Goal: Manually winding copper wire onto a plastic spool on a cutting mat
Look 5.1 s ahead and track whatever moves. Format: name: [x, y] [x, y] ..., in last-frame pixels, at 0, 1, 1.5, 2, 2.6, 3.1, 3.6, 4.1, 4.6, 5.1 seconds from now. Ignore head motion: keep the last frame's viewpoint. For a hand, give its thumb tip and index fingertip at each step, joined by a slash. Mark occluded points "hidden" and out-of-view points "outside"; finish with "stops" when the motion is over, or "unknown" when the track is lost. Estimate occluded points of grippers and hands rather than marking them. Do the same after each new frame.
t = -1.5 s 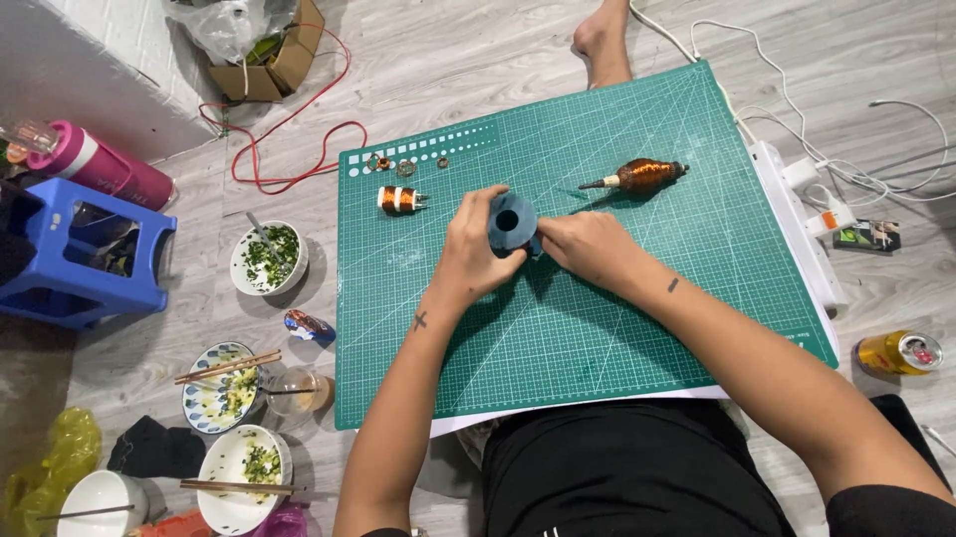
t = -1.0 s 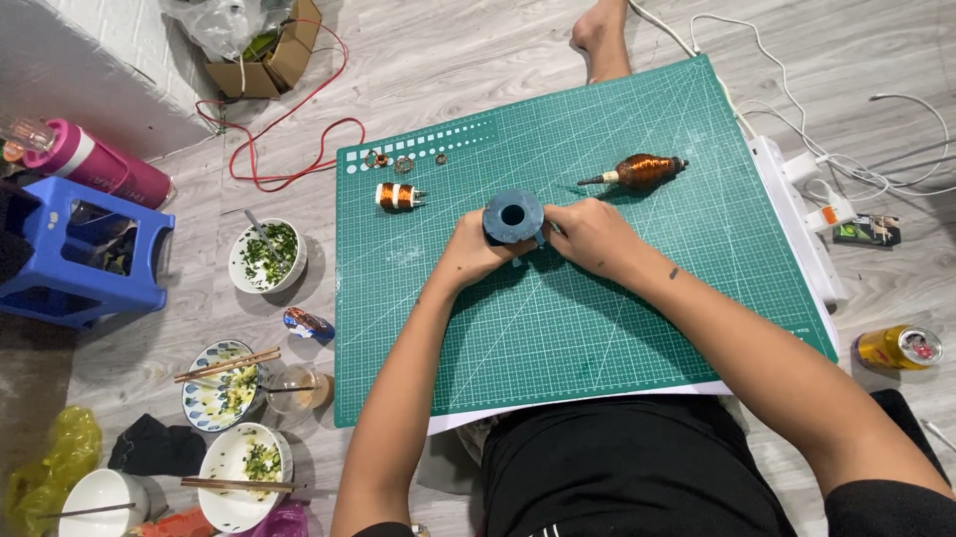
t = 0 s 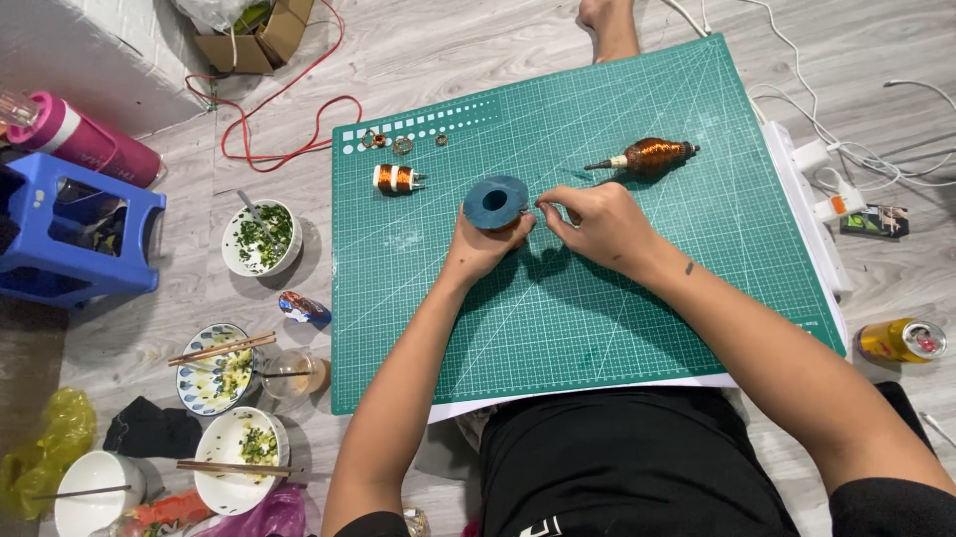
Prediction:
blue plastic spool of copper wire: [496, 206] [492, 209] [485, 207] [496, 213] [519, 232] [482, 211] [493, 218] [502, 222] [509, 229] [494, 220]
left hand: [539, 214]/[531, 221] [543, 225]/[531, 209] [530, 202]/[527, 207] [535, 214]/[514, 225] [549, 230]/[533, 225] [519, 201]/[504, 219] [528, 237]/[521, 205] [534, 224]/[500, 238] [534, 226]/[520, 231] [519, 232]/[507, 235]
right hand: [551, 201]/[543, 201] [547, 203]/[542, 197] [550, 199]/[549, 196] [550, 205]/[543, 201] [553, 205]/[545, 200] [554, 209]/[546, 205] [550, 217]/[540, 211] [546, 223]/[540, 212] [548, 228]/[546, 207] [551, 235]/[536, 205]

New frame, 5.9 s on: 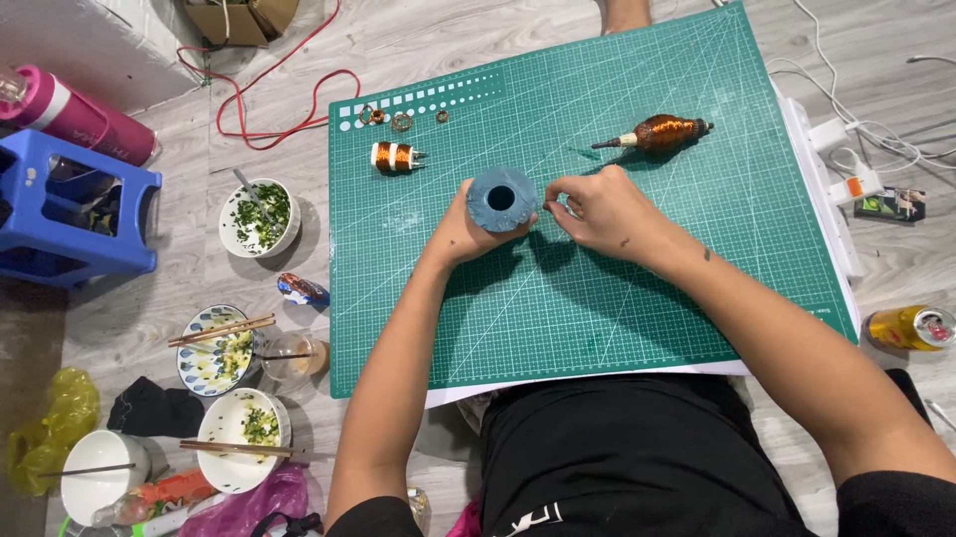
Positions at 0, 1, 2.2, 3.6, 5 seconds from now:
blue plastic spool of copper wire: [502, 200] [523, 216] [528, 213] [500, 184] [517, 170]
left hand: [534, 222]/[519, 211] [526, 202]/[526, 163] [525, 195]/[530, 172] [474, 163]/[495, 153] [544, 198]/[525, 179]
right hand: [560, 203]/[555, 204] [563, 185]/[562, 179] [563, 162]/[562, 172] [548, 192]/[538, 200] [553, 190]/[559, 195]

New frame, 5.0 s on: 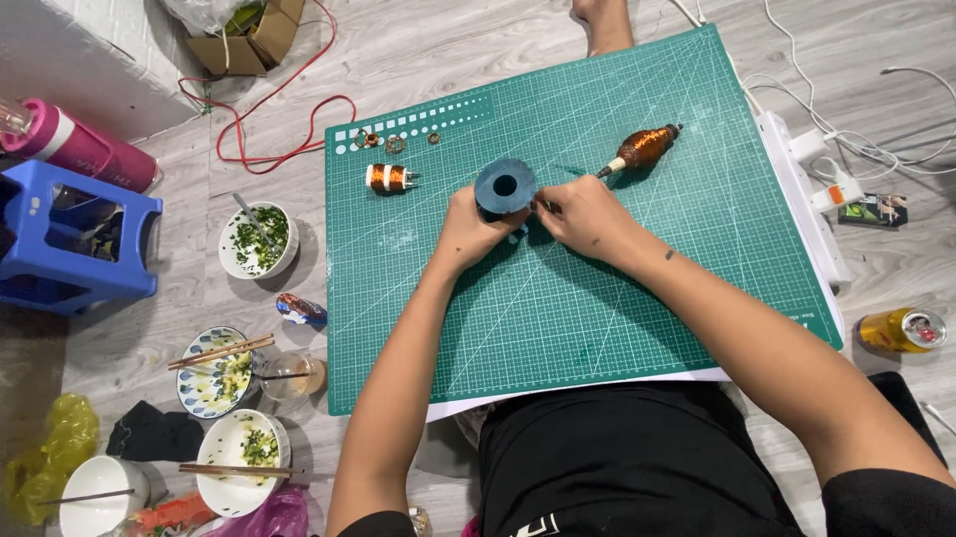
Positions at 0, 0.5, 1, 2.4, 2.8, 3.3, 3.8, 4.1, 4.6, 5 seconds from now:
blue plastic spool of copper wire: [505, 189] [485, 199] [484, 201] [492, 201] [500, 211] [506, 212] [496, 208] [499, 211] [496, 211] [485, 204]
left hand: [532, 216]/[513, 198] [522, 207]/[519, 201] [519, 202]/[507, 210] [526, 203]/[503, 215] [535, 220]/[506, 222] [539, 228]/[514, 220] [527, 225]/[506, 218] [529, 233]/[508, 220] [530, 230]/[505, 219] [517, 219]/[498, 214]
right hand: [541, 207]/[547, 212] [535, 203]/[532, 201] [534, 210]/[532, 213] [544, 206]/[530, 204] [542, 218]/[527, 202] [542, 228]/[530, 196] [534, 230]/[525, 209] [534, 229]/[529, 201] [529, 227]/[528, 199] [528, 224]/[522, 200]

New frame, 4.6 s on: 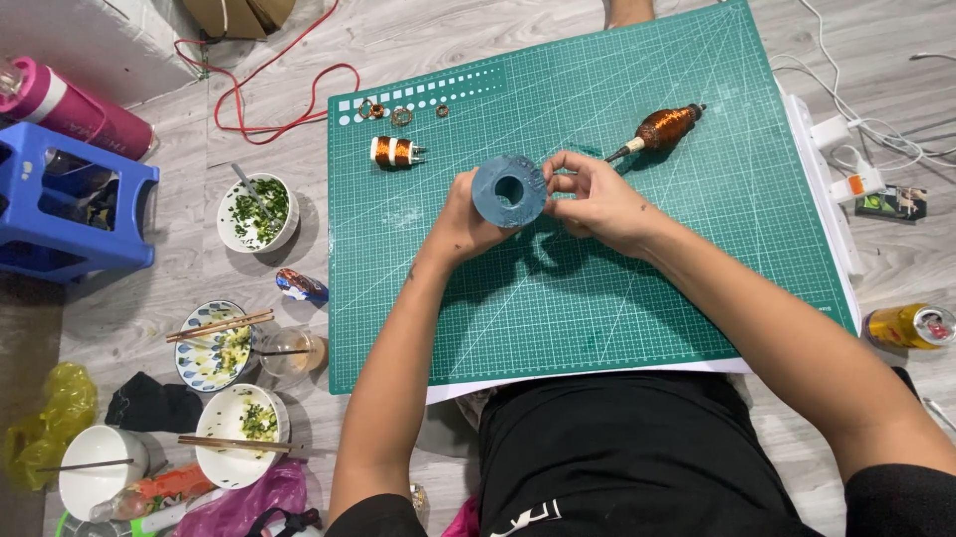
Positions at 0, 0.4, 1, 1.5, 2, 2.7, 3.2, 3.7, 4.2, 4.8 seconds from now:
blue plastic spool of copper wire: [508, 191] [496, 183] [496, 183] [486, 179] [505, 183] [507, 181] [483, 170] [511, 188] [493, 177] [491, 185]
left hand: [542, 212]/[516, 201] [530, 200]/[510, 195] [526, 213]/[510, 195] [516, 215]/[512, 184] [519, 226]/[519, 195] [522, 221]/[520, 196] [505, 206]/[502, 178] [523, 231]/[523, 197] [513, 209]/[500, 147] [515, 211]/[505, 153]
right hand: [541, 210]/[541, 180] [540, 206]/[534, 181] [554, 207]/[544, 181] [567, 185]/[562, 154] [566, 208]/[556, 169] [547, 225]/[560, 206] [553, 226]/[553, 202] [543, 216]/[538, 224] [550, 211]/[550, 206] [554, 195]/[558, 192]

